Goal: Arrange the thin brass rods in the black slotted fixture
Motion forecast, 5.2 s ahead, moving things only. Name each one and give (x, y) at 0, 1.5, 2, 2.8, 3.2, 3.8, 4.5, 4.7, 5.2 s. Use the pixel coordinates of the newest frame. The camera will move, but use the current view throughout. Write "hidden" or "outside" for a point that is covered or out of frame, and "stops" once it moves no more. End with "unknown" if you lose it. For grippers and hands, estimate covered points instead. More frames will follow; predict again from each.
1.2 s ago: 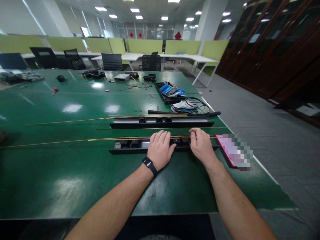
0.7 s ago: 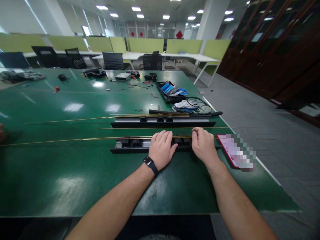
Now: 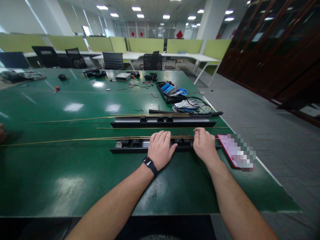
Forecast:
thin brass rod: (158, 137) (141, 138) (137, 138) (132, 138) (129, 138) (123, 138) (122, 138) (118, 138) (115, 138)

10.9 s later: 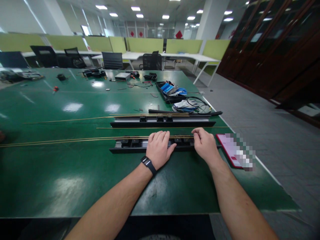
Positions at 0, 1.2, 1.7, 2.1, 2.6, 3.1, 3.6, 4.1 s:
thin brass rod: (109, 138) (110, 138) (112, 138) (112, 138) (112, 138) (114, 138) stops

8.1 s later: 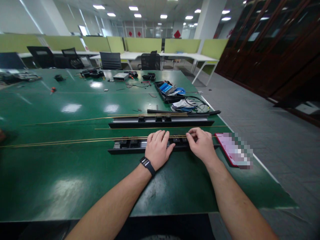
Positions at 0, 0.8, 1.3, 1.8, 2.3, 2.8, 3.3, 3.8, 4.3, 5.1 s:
thin brass rod: (118, 139) (120, 139) (121, 139) (122, 138) (122, 139) (122, 138) (124, 138) stops

